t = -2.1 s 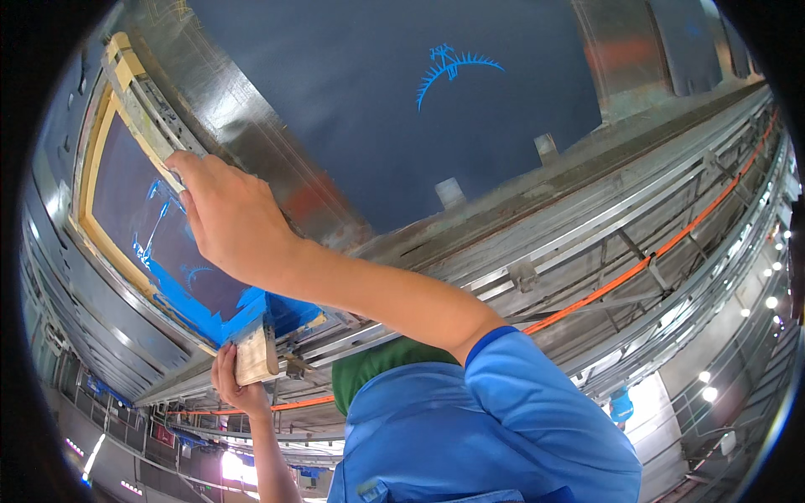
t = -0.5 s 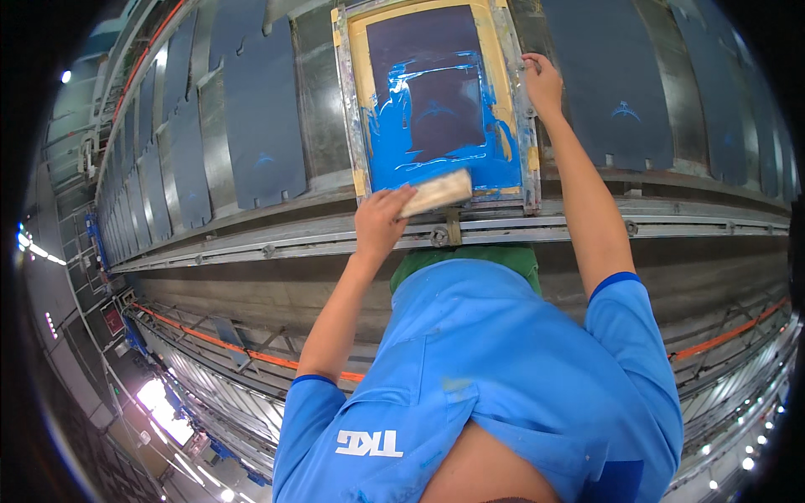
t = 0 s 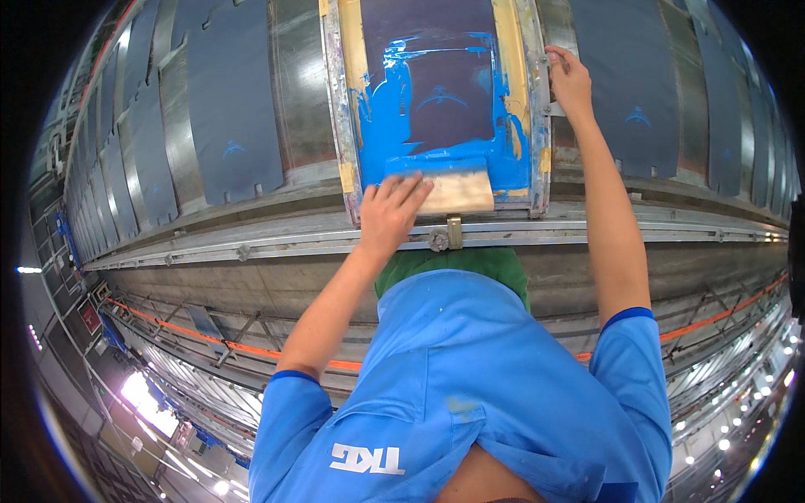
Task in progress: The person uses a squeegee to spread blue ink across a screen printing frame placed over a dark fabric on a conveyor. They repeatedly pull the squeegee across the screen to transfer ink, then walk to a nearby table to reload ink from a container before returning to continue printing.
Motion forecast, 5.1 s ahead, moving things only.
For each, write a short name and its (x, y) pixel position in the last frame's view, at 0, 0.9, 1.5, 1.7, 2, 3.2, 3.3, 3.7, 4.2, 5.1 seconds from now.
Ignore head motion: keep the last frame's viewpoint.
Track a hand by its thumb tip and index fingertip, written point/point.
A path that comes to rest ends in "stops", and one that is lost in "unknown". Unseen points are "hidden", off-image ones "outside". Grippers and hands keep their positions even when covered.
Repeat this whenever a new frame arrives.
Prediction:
wooden squeegee: (443, 192) (438, 161) (452, 138) (442, 167) (448, 171) (615, 178) (610, 180) (618, 184) (629, 93) (627, 90)
screen printing frame: (434, 91) (432, 85) (432, 85) (432, 85) (435, 76) (594, 84) (594, 87) (601, 93) (627, 97) (627, 97)
left hand: (406, 201)/(429, 179) (401, 164)/(415, 145) (412, 142)/(426, 126) (409, 176)/(422, 156) (408, 185)/(424, 161) (587, 188)/(606, 169) (582, 196)/(601, 175) (588, 187)/(610, 171) (603, 86)/(615, 80) (603, 82)/(609, 79)
right hand: (550, 54)/(547, 50) (478, 160)/(468, 144) (491, 151)/(482, 126) (501, 153)/(505, 127) (541, 56)/(544, 50) (673, 90)/(669, 86) (673, 90)/(668, 85) (672, 95)/(670, 90) (647, 113)/(646, 95) (649, 106)/(648, 93)

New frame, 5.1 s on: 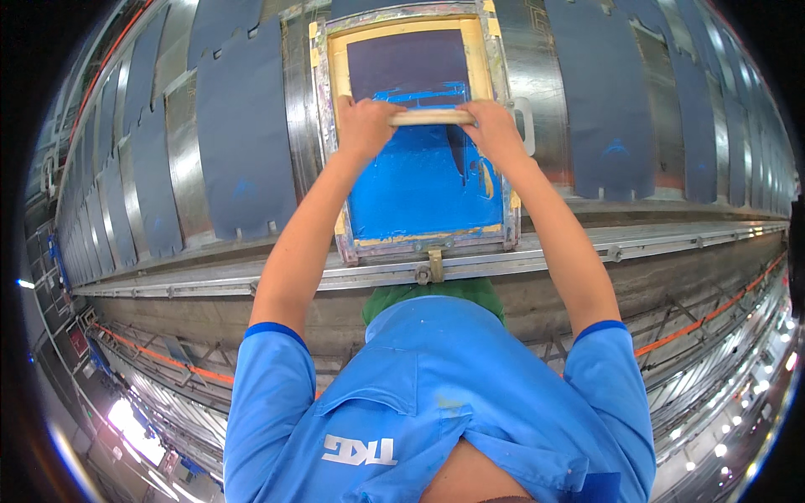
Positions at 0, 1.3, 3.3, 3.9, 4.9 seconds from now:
wooden squeegee: (428, 118) (438, 213) (398, 133) (401, 119) (405, 184)
screen printing frame: (416, 130) (414, 131) (390, 125) stops
left hand: (393, 121)/(402, 114) (406, 229)/(415, 206) (360, 137)/(374, 124) (360, 127)/(373, 114) (366, 190)/(379, 177)
right hand: (464, 126)/(460, 111) (523, 78)/(521, 72) (432, 141)/(429, 124) (436, 128)/(432, 114) (439, 194)/(435, 174)

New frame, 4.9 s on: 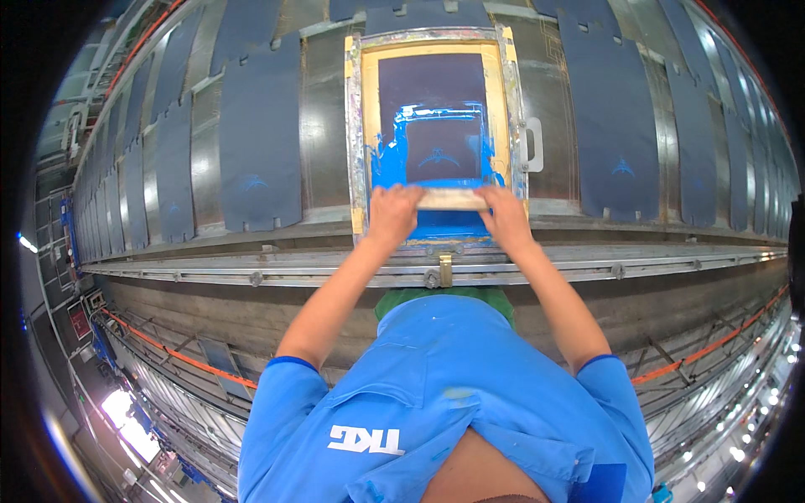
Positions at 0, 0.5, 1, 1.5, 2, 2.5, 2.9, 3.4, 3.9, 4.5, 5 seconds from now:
wooden squeegee: (448, 200) (446, 218) (335, 225) (288, 237) (285, 174) (289, 214) (286, 154) (284, 196) (292, 157) (291, 228) (241, 238)
screen printing frame: (435, 142) (432, 144) (320, 152) (291, 158) (279, 163) (279, 163) (279, 163) (279, 163) (279, 163) (290, 163) (226, 175)
left hand: (410, 205)/(422, 193) (417, 230)/(430, 210) (315, 244)/(317, 222) (269, 251)/(273, 231) (261, 181)/(268, 171) (270, 217)/(276, 207) (266, 158)/(272, 150) (265, 200)/(271, 189) (271, 162)/(278, 155) (273, 235)/(277, 219) (231, 253)/(229, 233)
right hand: (481, 211)/(476, 190) (522, 111)/(521, 107) (409, 102)/(411, 99) (359, 120)/(362, 117) (310, 145)/(316, 126) (315, 222)/(305, 203) (307, 156)/(304, 143) (310, 202)/(300, 186) (313, 162)/(309, 150) (361, 128)/(370, 116) (285, 127)/(290, 123)

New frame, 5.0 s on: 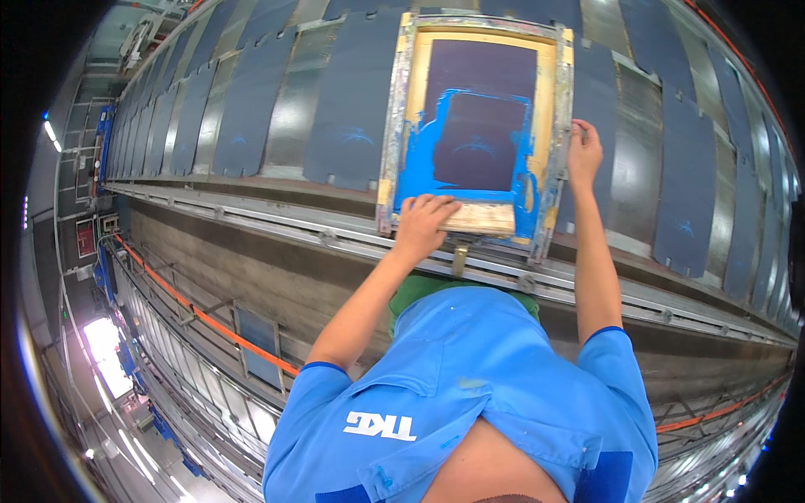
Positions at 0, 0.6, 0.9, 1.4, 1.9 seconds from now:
wooden squeegee: (473, 218) (371, 221) (381, 184) (392, 156) (397, 124)
screen printing frame: (478, 132) (391, 129) stops
left hand: (440, 230)/(458, 204) (343, 222)/(359, 206) (351, 183)/(366, 170) (362, 155)/(376, 146) (366, 124)/(380, 117)
right hand: (576, 125)/(575, 123) (482, 120)/(485, 117) (474, 123)/(483, 119) (416, 173)/(414, 151) (423, 136)/(421, 120)

